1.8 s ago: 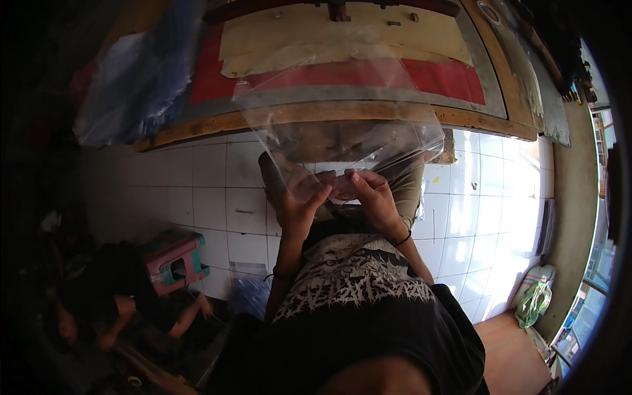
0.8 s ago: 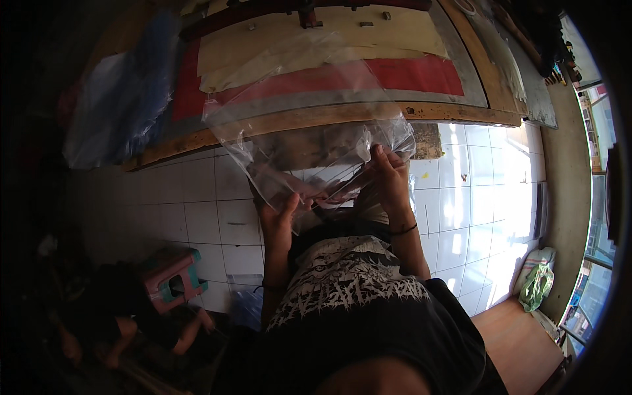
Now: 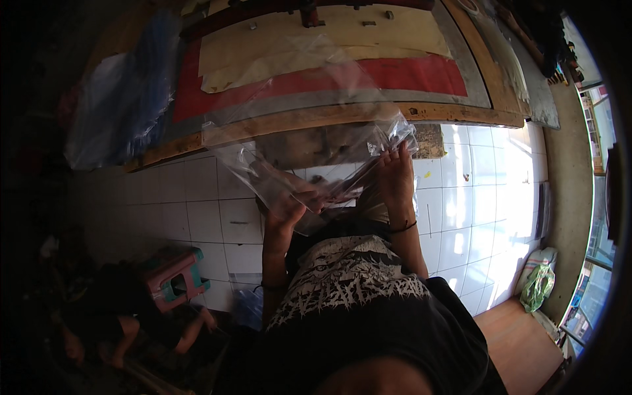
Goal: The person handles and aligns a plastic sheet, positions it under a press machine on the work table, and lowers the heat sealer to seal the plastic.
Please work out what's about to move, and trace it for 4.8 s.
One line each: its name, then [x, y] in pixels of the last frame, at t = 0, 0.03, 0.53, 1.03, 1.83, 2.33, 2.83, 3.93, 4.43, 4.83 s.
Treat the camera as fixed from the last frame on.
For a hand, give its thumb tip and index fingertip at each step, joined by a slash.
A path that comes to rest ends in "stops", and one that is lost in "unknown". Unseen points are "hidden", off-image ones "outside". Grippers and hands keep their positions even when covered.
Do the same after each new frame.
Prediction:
clear plastic bag: [310, 122] [310, 122] [309, 127] [302, 131] [363, 182] [353, 177] [357, 173] [361, 179] [348, 174] [341, 180]
left hand: [303, 205]/[303, 189] [301, 205]/[302, 191] [301, 205]/[300, 195] [289, 207]/[287, 194] [352, 224]/[362, 179] [347, 211]/[341, 199] [351, 224]/[345, 183] [343, 233]/[335, 204] [341, 230]/[330, 209] [348, 226]/[335, 202]
right hand: [404, 143]/[396, 140] [405, 143]/[397, 139] [411, 141]/[405, 139] [395, 147]/[397, 144] [361, 207]/[359, 188] [359, 210]/[357, 188] [358, 208]/[360, 190] [344, 222]/[343, 210] [343, 213]/[344, 204] [344, 212]/[346, 200]

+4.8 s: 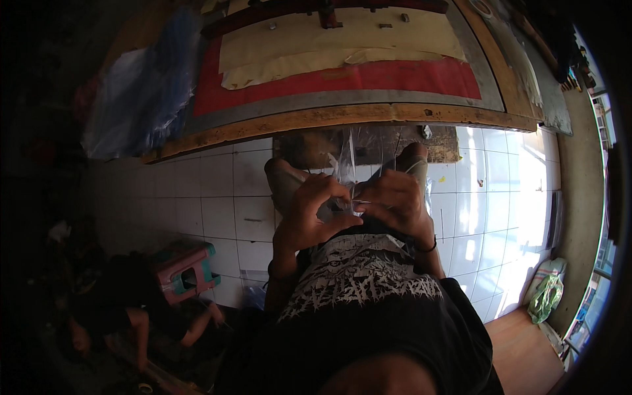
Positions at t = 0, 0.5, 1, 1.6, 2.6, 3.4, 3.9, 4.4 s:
clear plastic bag: [355, 178] [354, 195] [345, 201] [364, 192] [384, 200] [368, 200] [361, 181] [354, 145]
left hand: [361, 222]/[349, 198] [307, 225]/[301, 223] [248, 247]/[234, 238] [344, 235]/[358, 195] [373, 217]/[367, 195] [365, 221]/[362, 193] [369, 178]/[369, 149] [375, 86]/[374, 85]
right hand: [358, 209]/[360, 198] [397, 190]/[397, 180] [397, 193]/[404, 181] [371, 213]/[367, 207] [377, 226]/[371, 182] [376, 207]/[380, 193] [377, 174]/[383, 156] [380, 95]/[377, 86]

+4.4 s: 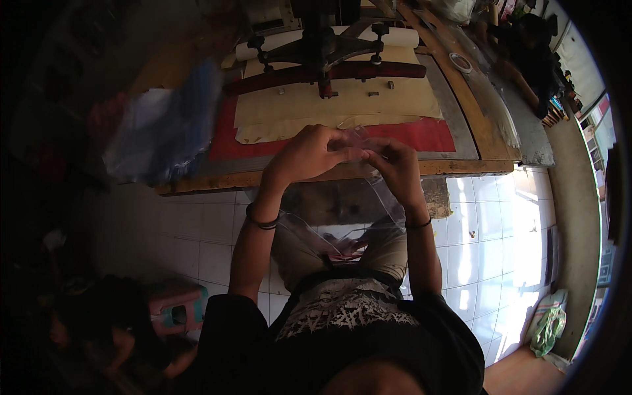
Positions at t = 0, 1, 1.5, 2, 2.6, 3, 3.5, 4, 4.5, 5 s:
clear plastic bag: [341, 196] [375, 172] [486, 123] [372, 170] [374, 171] [373, 171] [373, 170] [372, 168] [375, 169] [370, 173]
left hand: [358, 147]/[359, 146] [335, 181]/[337, 169] [388, 127]/[369, 85] [337, 219]/[338, 195] [339, 218]/[321, 186] [334, 216]/[309, 183] [330, 220]/[317, 181] [326, 218]/[316, 173] [326, 215]/[318, 172] [320, 120]/[319, 112]
right hand: [363, 154]/[362, 146] [406, 156]/[412, 148] [545, 196]/[557, 195] [348, 243]/[338, 230] [319, 141]/[318, 134] [334, 142]/[330, 140] [338, 140]/[331, 132] [336, 140]/[322, 122] [335, 150]/[317, 132] [339, 150]/[323, 138]

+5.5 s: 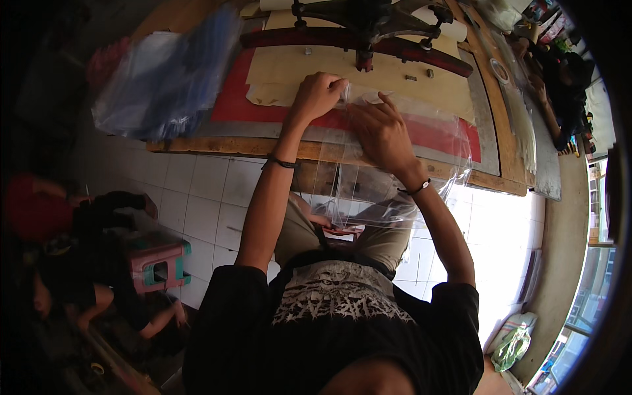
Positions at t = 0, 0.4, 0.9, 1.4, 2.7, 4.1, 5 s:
clear plastic bag: [391, 161] [391, 161] [394, 158] [392, 161] [388, 160] [396, 146] [398, 150]
left hand: [345, 83]/[341, 86] [348, 91]/[345, 87] [345, 91]/[344, 82] [342, 86]/[348, 83] [350, 100]/[347, 92] [315, 182]/[318, 175] [346, 202]/[352, 184]
right hand: [361, 125]/[351, 108] [361, 128]/[349, 111] [366, 112]/[357, 97] [366, 119]/[353, 111] [365, 103]/[364, 90] [375, 177]/[362, 169] [381, 168]/[369, 166]

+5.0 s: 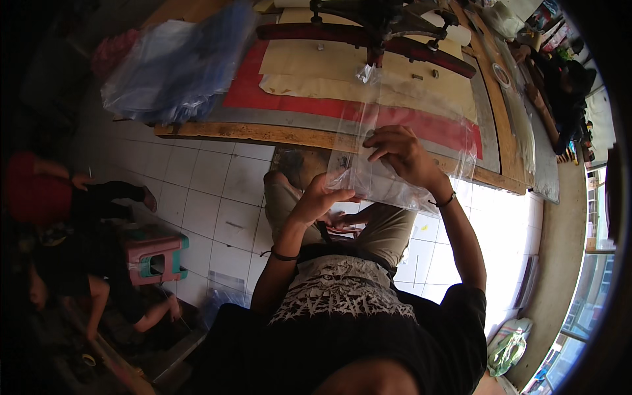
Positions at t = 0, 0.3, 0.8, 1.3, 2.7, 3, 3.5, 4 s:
clear plastic bag: [405, 143] [405, 142] [409, 156] [410, 160] [408, 162] [413, 168] [444, 147] [457, 153]
left hand: [354, 191]/[359, 175] [348, 172]/[353, 170] [357, 209]/[361, 193] [352, 213]/[342, 170] [341, 95]/[350, 79] [350, 101]/[363, 92] [377, 123]/[375, 119] [387, 139]/[400, 129]
right hand: [388, 160]/[377, 158] [385, 160]/[376, 161] [386, 107]/[380, 93] [365, 105]/[368, 84] [362, 108]/[365, 96] [372, 118]/[369, 108] [427, 207]/[443, 173] [454, 228]/[458, 216]

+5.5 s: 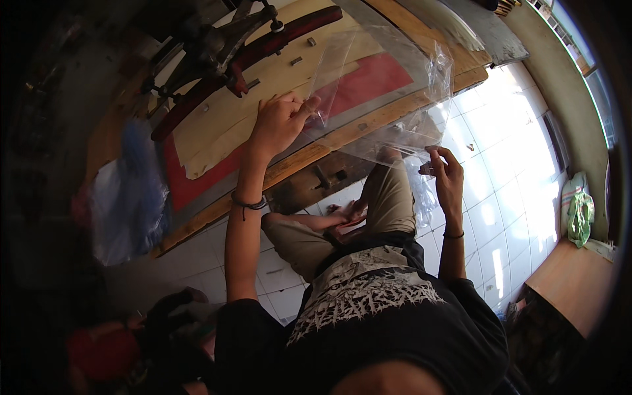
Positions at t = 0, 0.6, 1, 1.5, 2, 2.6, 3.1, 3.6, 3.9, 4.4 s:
clear plastic bag: [385, 97] [380, 95] [382, 97] [381, 96] [378, 99] [440, 79] [395, 98] [354, 161] [397, 195] [378, 136]
left hand: [321, 111]/[315, 118] [313, 119]/[303, 125] [310, 125]/[312, 116] [327, 161]/[323, 116] [336, 153]/[318, 110] [298, 106]/[279, 74] [273, 140]/[281, 138] [290, 212]/[293, 220] [301, 253]/[282, 192] [319, 123]/[319, 109]
right hand: [432, 151]/[426, 151] [431, 149]/[426, 157] [429, 150]/[433, 151] [428, 156]/[431, 143] [416, 163]/[416, 147] [551, 56]/[559, 47] outside [334, 48]/[330, 40] [345, 189]/[319, 172] [426, 172]/[435, 174]

